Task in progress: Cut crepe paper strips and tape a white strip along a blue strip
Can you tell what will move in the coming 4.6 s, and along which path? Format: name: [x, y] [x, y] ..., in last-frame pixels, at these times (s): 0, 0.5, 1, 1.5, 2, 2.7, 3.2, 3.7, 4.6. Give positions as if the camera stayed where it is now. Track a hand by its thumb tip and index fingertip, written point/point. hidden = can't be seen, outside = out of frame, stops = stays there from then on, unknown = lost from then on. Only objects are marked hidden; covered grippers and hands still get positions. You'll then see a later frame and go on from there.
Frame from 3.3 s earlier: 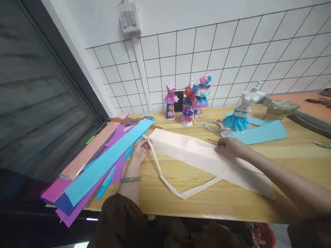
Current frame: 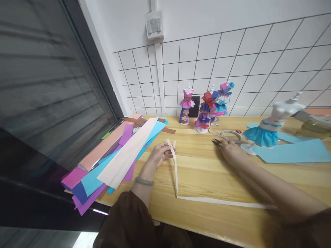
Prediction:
yellow and black thread snips: [218, 143] [225, 147] stops
narrow white crepe paper strip: [194, 199] [185, 191] [192, 180] [215, 166] [251, 191] [261, 193] [268, 199] [264, 198] [264, 198]
light blue crepe paper strip: [295, 152] [295, 152] [295, 152] [295, 152] [295, 152] outside outside outside [207, 164]
left hand: [171, 147]/[172, 147] [167, 143]/[168, 141] [155, 138]/[154, 136] [159, 142]/[158, 141] [183, 163]/[181, 165] [178, 154]/[177, 147] [178, 153]/[176, 147] [178, 152]/[175, 145] [172, 146]/[172, 144]
right hand: [221, 147]/[223, 146] [174, 147]/[168, 152] [179, 168]/[184, 175] [248, 181]/[253, 189] [299, 181]/[299, 184] outside unknown

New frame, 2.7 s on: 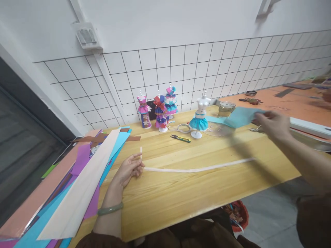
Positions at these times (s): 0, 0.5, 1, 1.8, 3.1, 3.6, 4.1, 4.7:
light blue crepe paper strip: [238, 118] [242, 113] [250, 104] [169, 160] [187, 149] [187, 148] [187, 152] [192, 157]
left hand: [143, 161]/[142, 154] [143, 160]/[141, 155] [142, 159]/[140, 153] [135, 156]/[137, 153] [148, 164]/[148, 157] [154, 171]/[153, 169] [140, 156]/[139, 157] [143, 159]/[142, 150]

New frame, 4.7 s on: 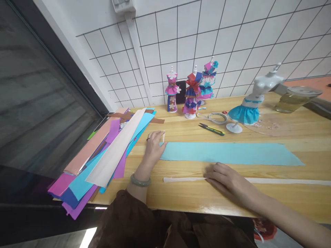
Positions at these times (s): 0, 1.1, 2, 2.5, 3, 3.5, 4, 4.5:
narrow white crepe paper strip: [248, 180] [249, 166] [259, 165] [259, 165] [215, 159] [218, 160] [228, 157] [248, 161]
light blue crepe paper strip: [228, 153] [239, 149] stops
left hand: [166, 142]/[166, 132] [152, 136]/[152, 132] [186, 163]/[187, 165] [165, 160]/[163, 165] [157, 158]/[153, 163] stops
right hand: [211, 181]/[204, 179] [202, 161]/[201, 164] [203, 160]/[203, 163] [207, 160]/[208, 165] [211, 158]/[217, 165] [216, 159]/[225, 163] [219, 157]/[227, 161] [228, 158]/[238, 165]

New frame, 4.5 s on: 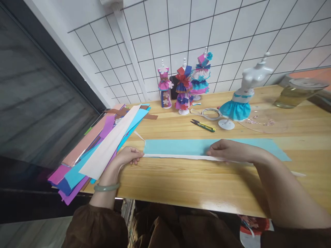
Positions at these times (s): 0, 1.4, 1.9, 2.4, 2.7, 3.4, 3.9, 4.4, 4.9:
narrow white crepe paper strip: [217, 159] [211, 156] stops
left hand: [145, 154]/[140, 158] [145, 154]/[139, 159] [146, 155]/[139, 158] [146, 154]/[140, 158] [146, 154]/[139, 157] [146, 154]/[139, 158] [147, 155]/[139, 158] [145, 155]/[135, 159] [206, 155]/[209, 155]
right hand: [209, 155]/[220, 162] [213, 157]/[222, 165] stops

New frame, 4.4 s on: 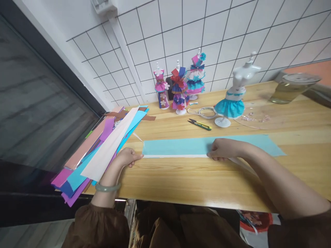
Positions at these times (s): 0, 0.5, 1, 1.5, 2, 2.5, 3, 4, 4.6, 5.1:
left hand: [144, 156]/[134, 160] [202, 153]/[205, 153] [204, 154]/[204, 153] [207, 153]/[204, 153] [207, 153]/[204, 153] [207, 153]/[203, 152] [206, 153]/[203, 152] [206, 153]/[203, 152] [207, 154]/[203, 152] [208, 155]/[203, 152]
right hand: [211, 156]/[218, 161] [211, 156]/[218, 161] [212, 155]/[218, 160] [253, 158]/[251, 161] [291, 156]/[296, 164] [292, 152]/[297, 162] [286, 154]/[282, 157] [275, 151]/[294, 162] [274, 150]/[287, 161] [276, 150]/[282, 157]

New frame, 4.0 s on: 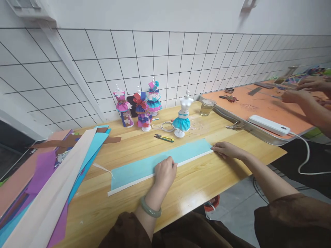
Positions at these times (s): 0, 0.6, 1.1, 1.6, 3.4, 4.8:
narrow white crepe paper strip: [178, 165] [179, 164] [179, 164] [180, 164] [171, 169] [174, 167]
left hand: [175, 165]/[173, 164] [176, 165]/[173, 165] [177, 166]/[173, 164] [177, 166]/[173, 164] [111, 201]/[115, 202] [112, 193]/[112, 184]
right hand: [211, 150]/[220, 154] [211, 149]/[218, 154] [211, 149]/[215, 152] [196, 168]/[193, 157] [195, 169]/[192, 159] [178, 165]/[181, 166]

